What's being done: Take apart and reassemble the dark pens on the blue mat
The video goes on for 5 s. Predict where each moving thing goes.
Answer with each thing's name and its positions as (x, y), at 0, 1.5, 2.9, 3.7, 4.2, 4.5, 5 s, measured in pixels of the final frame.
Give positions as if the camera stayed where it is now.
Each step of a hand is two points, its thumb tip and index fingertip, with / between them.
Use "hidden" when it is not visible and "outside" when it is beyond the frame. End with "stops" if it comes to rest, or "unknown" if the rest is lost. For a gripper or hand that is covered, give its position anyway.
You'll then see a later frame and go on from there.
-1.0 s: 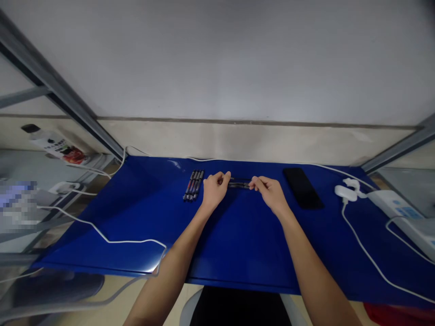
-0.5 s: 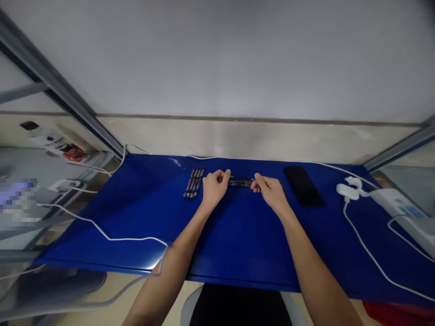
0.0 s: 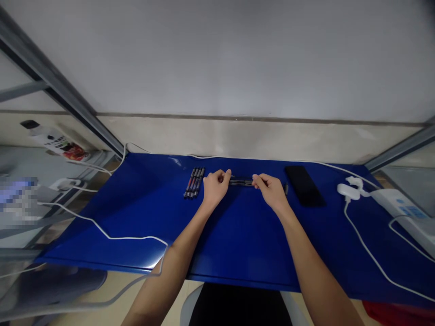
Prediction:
small dark pen grip piece: (286, 188) (286, 188) hidden (283, 186) (275, 178) (266, 172) (267, 173)
left hand: (229, 170)/(222, 184) (230, 171)/(222, 184) (237, 176)/(231, 184) stops
right hand: (254, 176)/(253, 185) (253, 177)/(251, 179) (278, 181)/(279, 181) (280, 187)/(285, 183) (266, 178)/(267, 176) (259, 174)/(258, 172) (260, 172)/(258, 172)

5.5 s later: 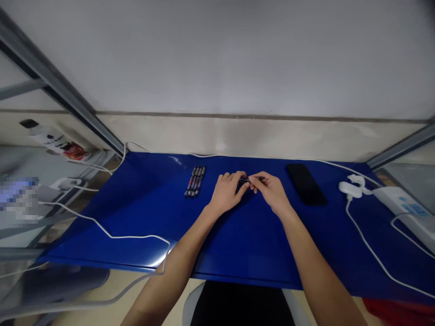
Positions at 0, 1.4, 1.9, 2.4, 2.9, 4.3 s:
dark gel pen: (244, 179) (245, 180) (247, 179) (248, 181) (244, 175) (229, 170)
left hand: (249, 184)/(247, 179) (246, 180)/(244, 183) (246, 182)/(245, 182) (249, 185)/(245, 186) (242, 178)/(241, 179) (230, 166)/(233, 168)
right hand: (250, 178)/(249, 180) (248, 178)/(250, 188) (250, 177)/(255, 193) (252, 177)/(263, 191) (291, 178)/(309, 175) (273, 169)/(271, 170)

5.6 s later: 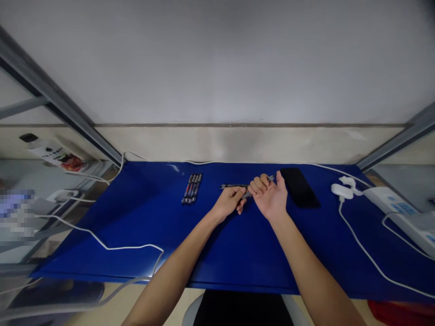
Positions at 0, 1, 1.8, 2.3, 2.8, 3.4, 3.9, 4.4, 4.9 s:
left hand: (248, 187)/(250, 199) (239, 181)/(252, 195) stops

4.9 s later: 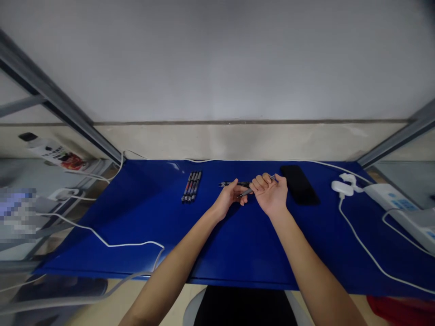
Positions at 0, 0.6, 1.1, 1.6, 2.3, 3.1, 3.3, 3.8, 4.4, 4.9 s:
dark gel pen: (257, 187) (243, 175) (225, 180) (201, 175) (200, 178) (199, 186) stops
left hand: (238, 178)/(253, 194) (234, 176)/(236, 174) (225, 170)/(228, 170) (206, 170)/(205, 171) (204, 177)/(196, 170) (241, 194)/(241, 184) (238, 188)/(239, 184) (235, 183)/(233, 186) (234, 182)/(232, 186) (233, 181)/(230, 187)
right hand: (275, 172)/(273, 185) (267, 168)/(254, 172) (225, 197)/(225, 208) (230, 192)/(229, 200) (237, 187)/(239, 195) (244, 189)/(239, 188) (243, 186)/(240, 185) (241, 187)/(235, 185) (242, 183)/(243, 176) (241, 186)/(246, 165)

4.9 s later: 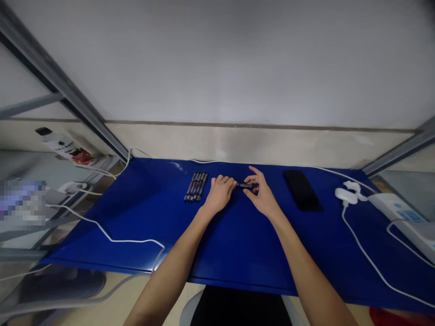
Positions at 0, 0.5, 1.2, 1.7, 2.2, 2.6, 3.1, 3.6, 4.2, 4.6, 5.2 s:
dark gel pen: (243, 185) (242, 186) (234, 181) stops
small dark pen grip piece: hidden hidden (275, 183) (263, 189) hidden hidden hidden hidden hidden hidden hidden
left hand: (236, 183)/(233, 189) (241, 186)/(236, 189) (230, 179)/(225, 190) (238, 181)/(226, 191) (235, 179)/(227, 191) (234, 178)/(226, 191) (232, 177)/(223, 190) stops
right hand: (244, 189)/(250, 168) (247, 184)/(247, 172) (266, 177)/(266, 178) (263, 176)/(258, 185) (252, 182)/(252, 185) (255, 178)/(257, 193) (254, 180)/(254, 189) (251, 182)/(252, 185) (253, 180)/(252, 187) (252, 181)/(251, 184) (252, 181)/(251, 187)

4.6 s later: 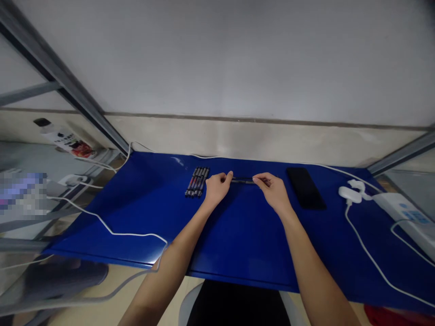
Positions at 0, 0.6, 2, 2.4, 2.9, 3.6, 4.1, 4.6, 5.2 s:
dark gel pen: (237, 179) (238, 180) (237, 179) (238, 181) (236, 180) (233, 179) (235, 179) (242, 182) (247, 184)
small dark pen grip piece: hidden hidden hidden (279, 183) (279, 181) (266, 172) (260, 175) (253, 182) hidden
left hand: (232, 172)/(225, 186) (232, 172)/(225, 186) (234, 173)/(227, 187) (242, 180)/(234, 189) (239, 177)/(232, 187) (234, 174)/(230, 184) (236, 176)/(231, 185) (247, 186)/(240, 185) (249, 189)/(247, 185)
right hand: (254, 177)/(253, 180) (255, 177)/(254, 184) (255, 177)/(254, 178) (246, 181)/(243, 184) (276, 179)/(279, 180) (263, 172)/(259, 172) (256, 175)/(253, 174) (249, 182)/(246, 180) (252, 178)/(258, 191)

